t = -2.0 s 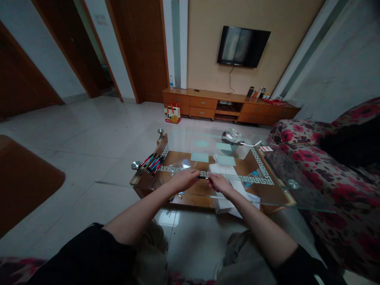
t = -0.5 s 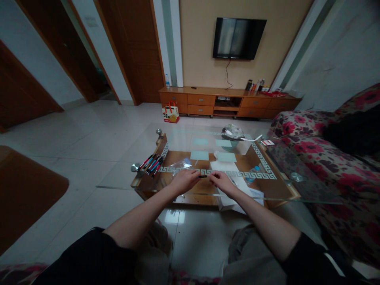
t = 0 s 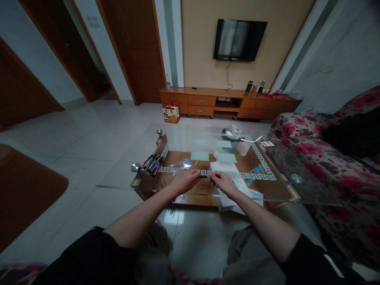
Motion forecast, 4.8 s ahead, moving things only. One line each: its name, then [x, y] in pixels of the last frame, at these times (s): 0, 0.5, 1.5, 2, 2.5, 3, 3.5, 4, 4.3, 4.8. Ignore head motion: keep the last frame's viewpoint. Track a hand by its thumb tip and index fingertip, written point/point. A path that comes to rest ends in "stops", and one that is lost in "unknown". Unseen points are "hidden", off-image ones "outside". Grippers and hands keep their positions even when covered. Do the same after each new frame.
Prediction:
right hand: [209, 173]/[211, 179] [211, 173]/[212, 174] [231, 174]/[228, 172] [232, 176]/[229, 174] [226, 177]/[223, 174] [221, 173]/[220, 169] [207, 178]/[207, 182] [207, 179]/[209, 182] [209, 180]/[211, 179] [212, 179]/[208, 174]

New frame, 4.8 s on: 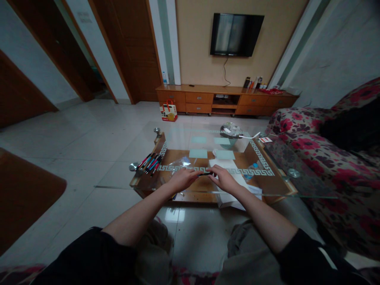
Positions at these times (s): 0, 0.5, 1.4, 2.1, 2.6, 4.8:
small black pen piece: hidden [213, 170] [226, 162] [218, 169] [219, 170] hidden
right hand: [210, 176]/[206, 172] [213, 172]/[210, 170] [226, 165]/[223, 161] [220, 172]/[216, 167] [220, 173]/[216, 167] [206, 177]/[204, 177]

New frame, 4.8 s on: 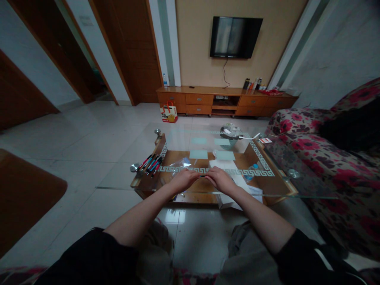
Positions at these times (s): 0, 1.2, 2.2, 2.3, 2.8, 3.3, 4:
left hand: [199, 179]/[202, 176] [198, 178]/[199, 176] [198, 178]/[199, 176] [198, 178]/[201, 174] [197, 178]/[201, 174] [197, 178]/[199, 175] [196, 176]/[195, 174]
right hand: [206, 177]/[205, 177] [207, 176]/[207, 175] [208, 174]/[208, 173] [208, 173]/[208, 171] [210, 168]/[210, 167] [215, 164]/[214, 164] [207, 169]/[205, 166]

